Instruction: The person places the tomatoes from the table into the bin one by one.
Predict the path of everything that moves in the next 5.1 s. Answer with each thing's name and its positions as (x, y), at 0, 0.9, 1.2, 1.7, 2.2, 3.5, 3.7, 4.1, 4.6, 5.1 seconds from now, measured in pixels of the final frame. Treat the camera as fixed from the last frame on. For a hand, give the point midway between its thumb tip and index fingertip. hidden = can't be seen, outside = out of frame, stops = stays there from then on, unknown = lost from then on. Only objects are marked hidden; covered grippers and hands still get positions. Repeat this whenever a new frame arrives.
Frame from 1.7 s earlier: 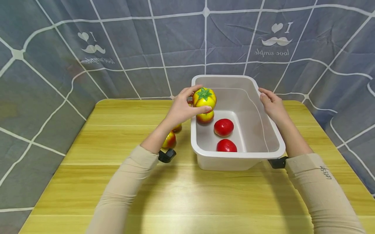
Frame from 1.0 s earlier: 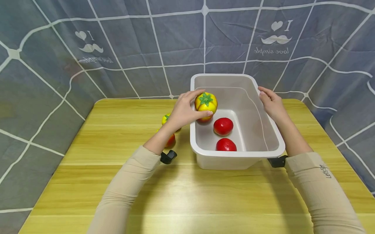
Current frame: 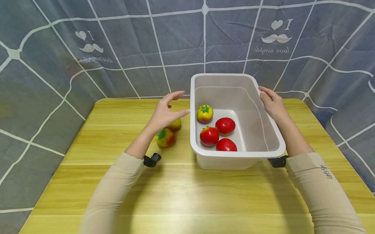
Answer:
yellow-red tomato with green stem: (166, 137) (166, 137) (166, 137) (167, 136) (167, 137) (169, 124) (169, 121) (171, 117) (172, 111) (174, 103)
left hand: (185, 101) (160, 130) (163, 135) (166, 135) (167, 137) (167, 122) (168, 120) (170, 116) (172, 108) (174, 99)

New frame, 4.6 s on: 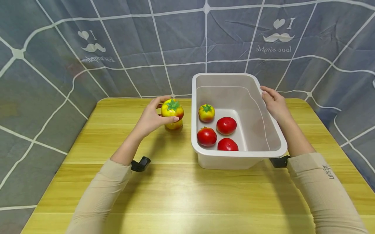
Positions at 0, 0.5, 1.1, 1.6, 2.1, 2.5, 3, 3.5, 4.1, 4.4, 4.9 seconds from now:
yellow-red tomato with green stem: (172, 110) (175, 103) (182, 96) (192, 95) (199, 93) (206, 96) (208, 101) (206, 124) stops
left hand: (173, 108) (175, 99) (182, 93) (190, 90) (197, 89) (205, 92) (208, 98) (204, 97) (186, 96) (174, 100) (169, 109)

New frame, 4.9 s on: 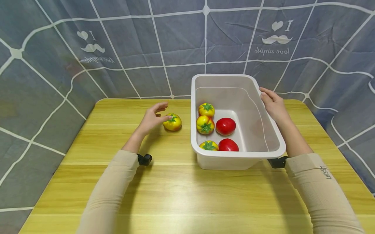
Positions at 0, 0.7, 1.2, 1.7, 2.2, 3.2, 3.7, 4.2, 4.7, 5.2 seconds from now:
yellow-red tomato with green stem: (172, 122) (173, 122) (173, 122) (173, 122) (173, 122) (170, 118) (169, 111) (170, 101) (174, 84) (183, 74)
left hand: (168, 109) (171, 118) (172, 118) (172, 118) (171, 120) (169, 115) (167, 109) (168, 99) (172, 81) (181, 70)

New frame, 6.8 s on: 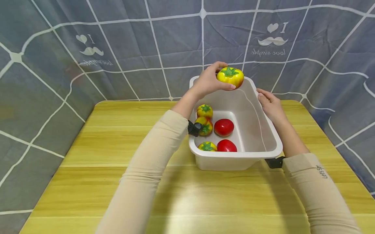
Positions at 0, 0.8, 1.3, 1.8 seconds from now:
yellow-red tomato with green stem: (230, 78) (222, 92) (221, 94) (229, 113)
left hand: (229, 76) (220, 90) stops

